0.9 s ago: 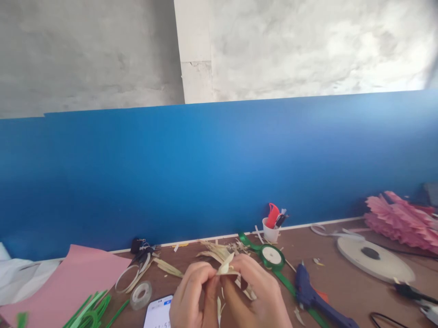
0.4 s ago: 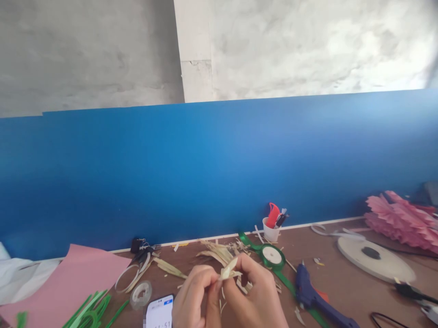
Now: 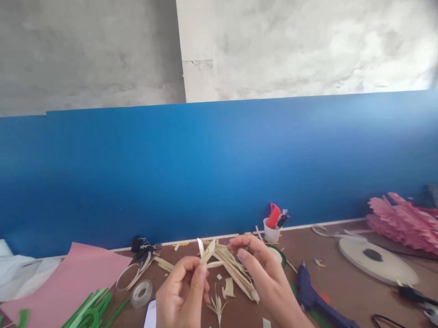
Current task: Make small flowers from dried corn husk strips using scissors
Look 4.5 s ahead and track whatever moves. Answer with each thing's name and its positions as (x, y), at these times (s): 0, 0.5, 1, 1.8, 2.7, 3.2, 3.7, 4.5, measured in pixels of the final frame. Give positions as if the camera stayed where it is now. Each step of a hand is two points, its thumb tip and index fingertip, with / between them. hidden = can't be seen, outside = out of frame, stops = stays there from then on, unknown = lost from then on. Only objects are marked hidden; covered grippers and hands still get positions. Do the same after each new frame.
small corn husk flower: (225, 265) (222, 258) (223, 264) (209, 257) (219, 261) (208, 252) (214, 251) (223, 259)
right hand: (241, 249)/(233, 249) (229, 269)/(226, 279) (234, 270)/(229, 281) (238, 245)/(234, 251) (228, 270)/(224, 281) (240, 259)/(228, 245) (233, 260)/(230, 270) (237, 265)/(231, 278)

